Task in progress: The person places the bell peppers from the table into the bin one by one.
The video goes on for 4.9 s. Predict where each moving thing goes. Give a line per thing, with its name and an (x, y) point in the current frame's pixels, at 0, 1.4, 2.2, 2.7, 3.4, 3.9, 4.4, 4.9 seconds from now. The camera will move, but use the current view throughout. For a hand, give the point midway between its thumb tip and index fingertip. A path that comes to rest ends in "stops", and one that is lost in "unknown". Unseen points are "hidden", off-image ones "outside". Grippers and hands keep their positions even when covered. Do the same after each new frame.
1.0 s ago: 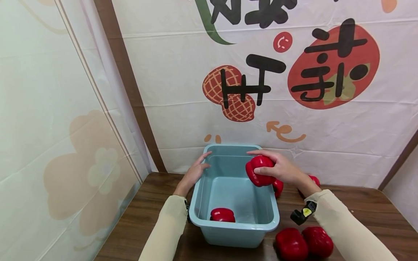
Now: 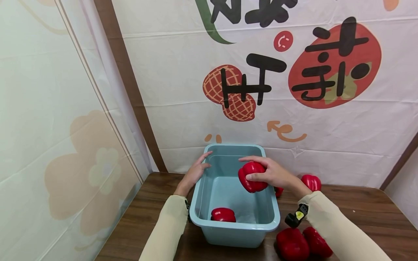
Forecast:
red bell pepper: (253, 177) (249, 183) (250, 184) (250, 186) (249, 190) (250, 191) (249, 214) (249, 214)
right hand: (235, 170) (230, 176) (229, 179) (229, 180) (228, 185) (227, 187) (227, 189) (228, 185)

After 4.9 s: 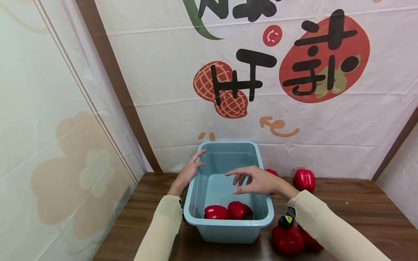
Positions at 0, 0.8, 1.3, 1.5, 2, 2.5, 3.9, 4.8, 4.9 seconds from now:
right hand: (221, 183) (245, 167) (266, 173) (270, 175) (281, 182) (292, 191) (295, 218) (294, 223) (295, 223)

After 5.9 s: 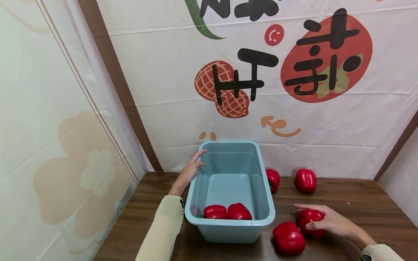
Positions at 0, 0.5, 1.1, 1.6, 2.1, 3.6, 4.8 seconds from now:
red bell pepper: (312, 223) (311, 223) (311, 223) (311, 223) (312, 222) (310, 199) (304, 185)
right hand: (293, 212) (292, 213) (292, 214) (292, 215) (292, 214) (292, 194) (286, 182)

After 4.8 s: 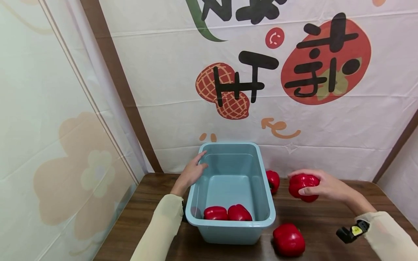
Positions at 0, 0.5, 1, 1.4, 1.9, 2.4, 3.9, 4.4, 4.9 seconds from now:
red bell pepper: (304, 186) (301, 181) (300, 178) (298, 176) (296, 174) (294, 172) (280, 168) (276, 167) (269, 169)
right hand: (286, 183) (284, 179) (282, 175) (281, 174) (279, 171) (276, 171) (262, 166) (259, 166) (252, 168)

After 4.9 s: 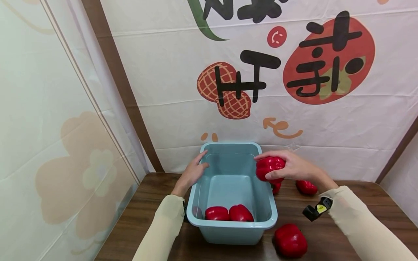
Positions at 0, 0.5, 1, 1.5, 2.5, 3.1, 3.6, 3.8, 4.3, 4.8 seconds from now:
red bell pepper: (270, 170) (260, 174) (253, 177) (249, 180) (245, 184) (244, 185) (244, 186) (245, 186) (245, 187) (246, 190)
right hand: (253, 168) (242, 171) (236, 174) (231, 178) (227, 182) stops

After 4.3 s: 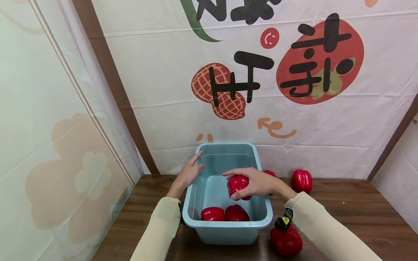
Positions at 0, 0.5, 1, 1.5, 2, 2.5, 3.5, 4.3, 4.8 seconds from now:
red bell pepper: (240, 187) (241, 190) (229, 181) stops
right hand: (220, 186) (220, 183) (223, 178) (231, 171) (250, 167) (264, 173) (273, 207) (271, 223) (269, 229)

